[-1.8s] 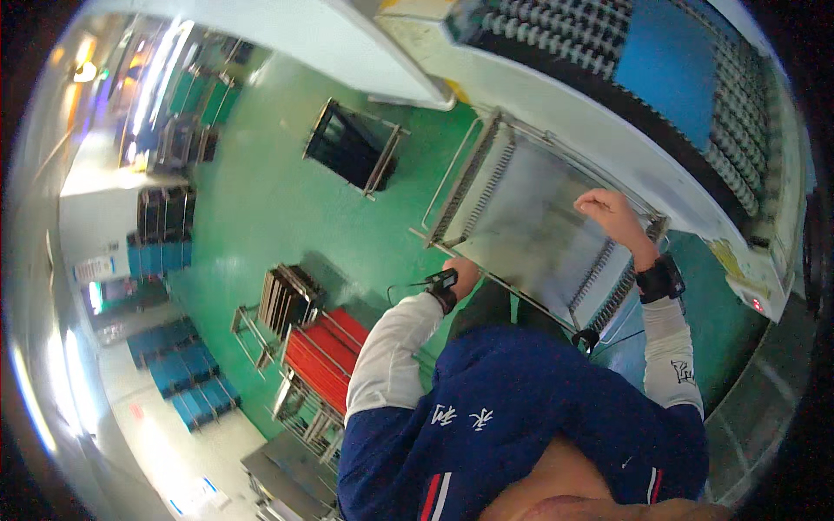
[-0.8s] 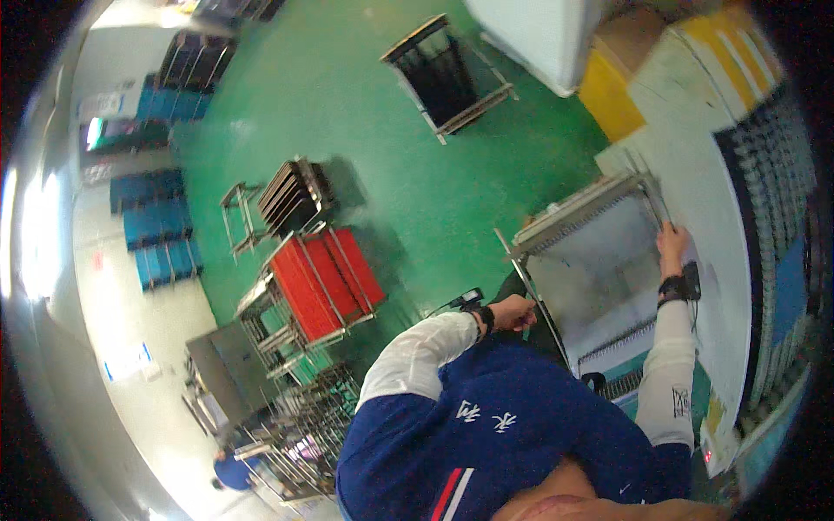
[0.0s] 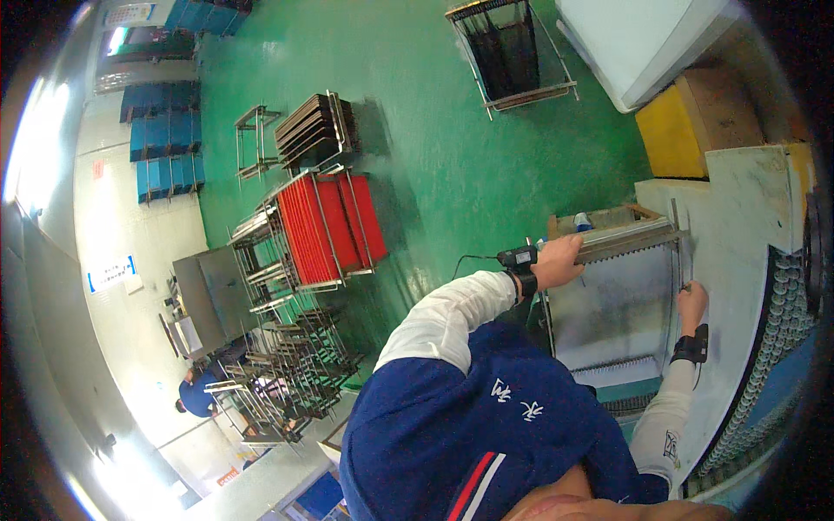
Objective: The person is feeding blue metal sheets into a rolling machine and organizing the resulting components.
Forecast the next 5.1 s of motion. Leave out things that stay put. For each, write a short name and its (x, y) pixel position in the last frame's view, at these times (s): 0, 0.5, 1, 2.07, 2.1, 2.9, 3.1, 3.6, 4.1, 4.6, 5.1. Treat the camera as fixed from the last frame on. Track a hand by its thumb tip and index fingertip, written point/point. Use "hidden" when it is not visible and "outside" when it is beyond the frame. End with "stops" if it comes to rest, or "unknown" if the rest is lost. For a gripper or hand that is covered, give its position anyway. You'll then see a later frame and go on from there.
empty slotted metal rack: (615, 313) (649, 305) (665, 309) (658, 369) (656, 370) (634, 382) (636, 378) (642, 385) (576, 383) (496, 318) (348, 265)
left hand: (579, 266)/(580, 240) (564, 268)/(560, 249) (560, 272)/(558, 252) (554, 260)/(554, 245) (554, 259)/(553, 244) (554, 252)/(551, 238) (548, 248)/(548, 232) (588, 258)/(579, 248) (552, 299)/(537, 290) (420, 286)/(421, 290) (307, 281)/(316, 286)
right hand: (686, 293)/(689, 289) (678, 285)/(680, 286) (674, 290)/(673, 290) (657, 265)/(658, 265) (657, 262)/(658, 263) (668, 247)/(668, 250) (663, 257)/(665, 258) (602, 426)/(601, 430) (610, 409)/(615, 403) (639, 364)/(644, 355) (604, 226)/(590, 230)

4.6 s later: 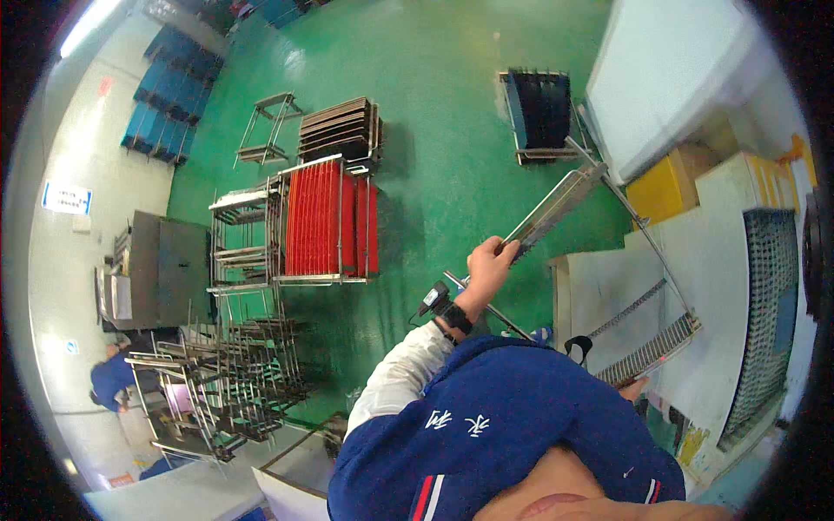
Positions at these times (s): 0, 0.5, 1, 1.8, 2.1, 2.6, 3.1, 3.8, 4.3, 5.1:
empty slotted metal rack: (586, 274) (505, 204) (403, 183) (302, 230) (274, 235) (279, 233) (280, 238) (255, 239) (235, 233) (235, 233)
left hand: (514, 243)/(505, 253) (362, 228)/(366, 240) (290, 246)/(298, 247) (239, 295)/(245, 292) (229, 290)/(234, 286) (227, 277)/(235, 274) (227, 253)/(233, 265) (261, 232)/(268, 244) (367, 103)/(371, 111) (473, 53)/(469, 61)
right hand: (645, 377)/(646, 371) (629, 240)/(614, 246) (479, 113)/(478, 131) (257, 132)/(265, 140) (228, 146)/(235, 149) (279, 162)/(289, 167) (303, 179)/(312, 183) (400, 163)/(410, 170) (532, 189)/(535, 192) (522, 122)/(521, 127)

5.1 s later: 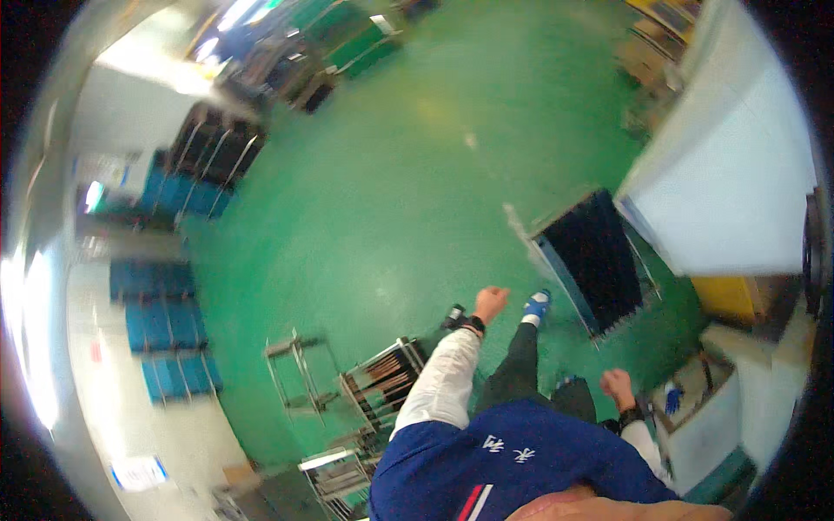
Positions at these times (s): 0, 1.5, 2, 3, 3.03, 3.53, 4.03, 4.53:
metal rack loaded with dark blue sheets: (596, 264) (590, 275) (590, 293) (595, 426) (600, 427) (654, 447) (695, 433) (702, 427)
left hand: (506, 290)/(503, 296) (560, 207)/(548, 210) (571, 214)/(565, 224) (700, 400)/(690, 395) (703, 406)/(693, 401) (733, 393)/(724, 394) (739, 387)/(732, 393) (728, 399)/(721, 401)
right hand: (604, 377)/(605, 383) (618, 335)/(611, 338) (610, 359)/(599, 365) (514, 480)/(517, 471) (517, 482)/(520, 473) (596, 513)/(592, 508) (689, 508)/(680, 504) (723, 484)/(714, 485)

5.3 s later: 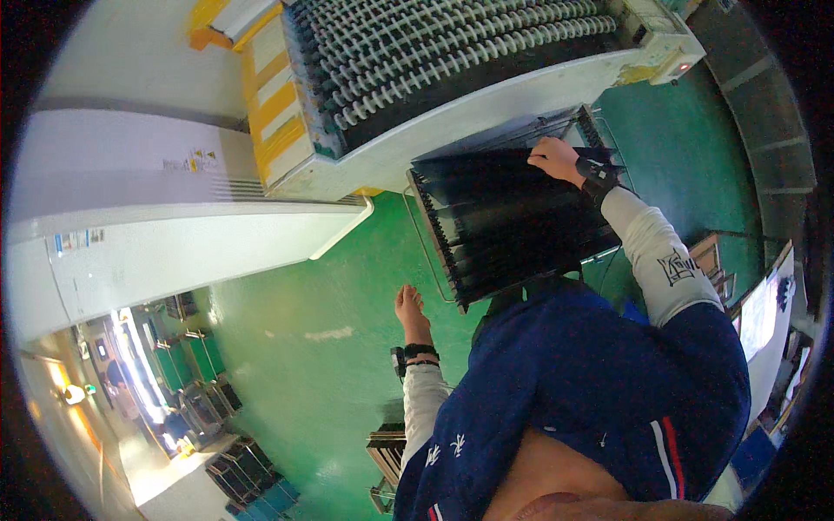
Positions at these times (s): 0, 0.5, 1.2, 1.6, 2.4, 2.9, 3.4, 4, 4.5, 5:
blue metal sheet: (502, 163) (497, 164) (475, 64) (460, 61) (390, 11) (385, 6) (380, 2) (368, 11) stops
blue metal sheet: (515, 165) (518, 163) (504, 49) (494, 45) outside outside outside stops
blue metal sheet: hidden hidden hidden hidden hidden hidden hidden (518, 165) (501, 197) (505, 197)
blue metal sheet: hidden hidden hidden hidden hidden hidden hidden (533, 168) (516, 198) (518, 198)
left hand: (407, 286)/(407, 285) (410, 283)/(414, 280) (483, 173)/(492, 165) (414, 133)/(422, 131) (444, 87)/(414, 63) unknown
right hand: (534, 162)/(535, 159) (537, 163)/(539, 159) (580, 18)/(569, 24) (535, 4)/(537, 8) (541, 29)/(544, 11) (548, 7)/outside (535, 0)/outside (527, 100)/(517, 90) (556, 197)/(550, 189) (563, 182)/(560, 173)

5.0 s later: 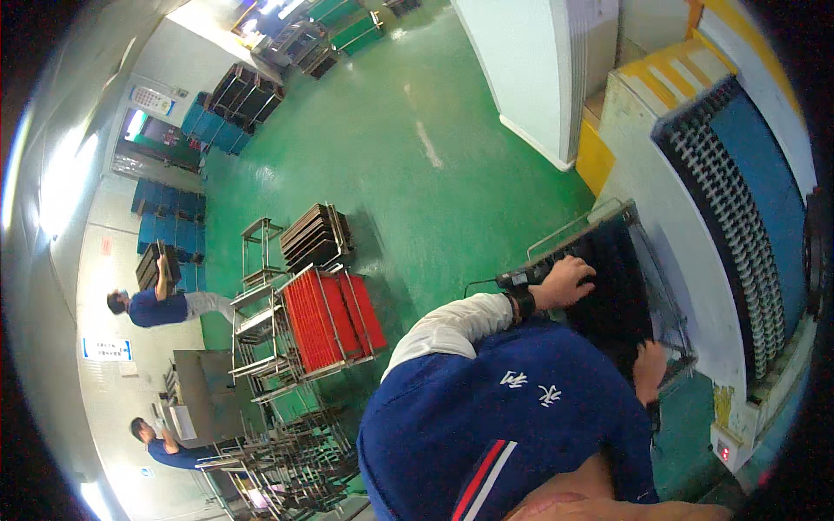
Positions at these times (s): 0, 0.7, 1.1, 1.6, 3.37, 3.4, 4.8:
blue metal sheet: (632, 293) (719, 259) (636, 245) (678, 249) (721, 241) (722, 240) (733, 228)
blue metal sheet: (632, 306) (729, 276) (647, 261) (703, 288) (750, 354) (750, 353) (761, 341)
left hand: (591, 287)/(593, 273) (592, 290)/(594, 282) (559, 259)/(570, 270) (573, 254)/(583, 255) (624, 229)/(632, 229) (625, 229)/(634, 228) (639, 213)/(646, 215)
right hand: (643, 347)/(648, 343) (741, 377)/(753, 357) (688, 314)/(677, 309) (712, 354)/(707, 345) (680, 417)/(676, 418) (681, 416)/(676, 417) (698, 401)/(693, 402)

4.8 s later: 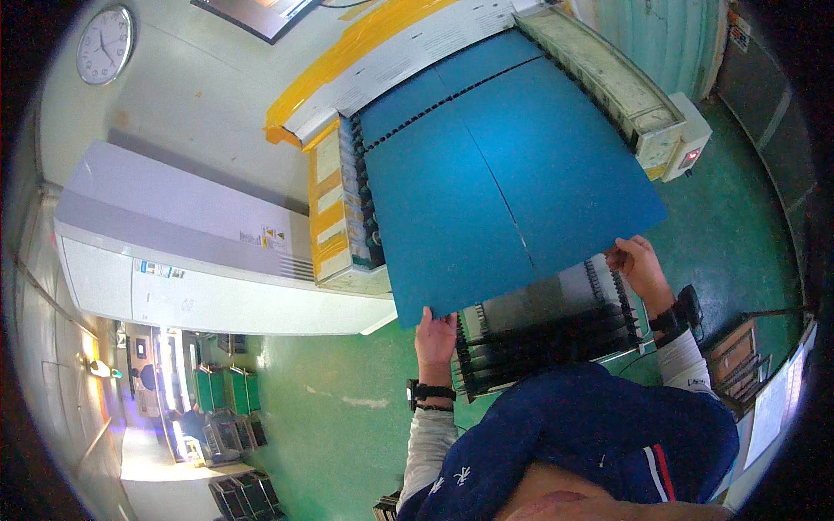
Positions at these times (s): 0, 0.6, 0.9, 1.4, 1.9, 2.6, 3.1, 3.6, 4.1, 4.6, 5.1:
blue metal sheet: (443, 215) (442, 207) (442, 204) (439, 199) (436, 200) (414, 224) stops
blue metal sheet: (560, 163) (555, 155) (551, 153) (549, 148) (545, 153) (517, 161) stops
left hand: (426, 309)/(431, 300) (423, 303)/(430, 293) (425, 298)/(429, 290) (422, 294)/(426, 288) (416, 303)/(421, 293) (443, 384)/(444, 380) (470, 369)/(458, 372) (476, 370)/(464, 371) stops
right hand: (623, 239)/(623, 246) (616, 229)/(616, 236) (614, 224)/(614, 232) (611, 219)/(610, 227) (606, 211)/(602, 220) (536, 337)/(525, 327) (548, 325)/(547, 319) (560, 311)/(560, 306) (574, 299)/(576, 289) (567, 302)/(572, 292) (571, 297)/(573, 283)

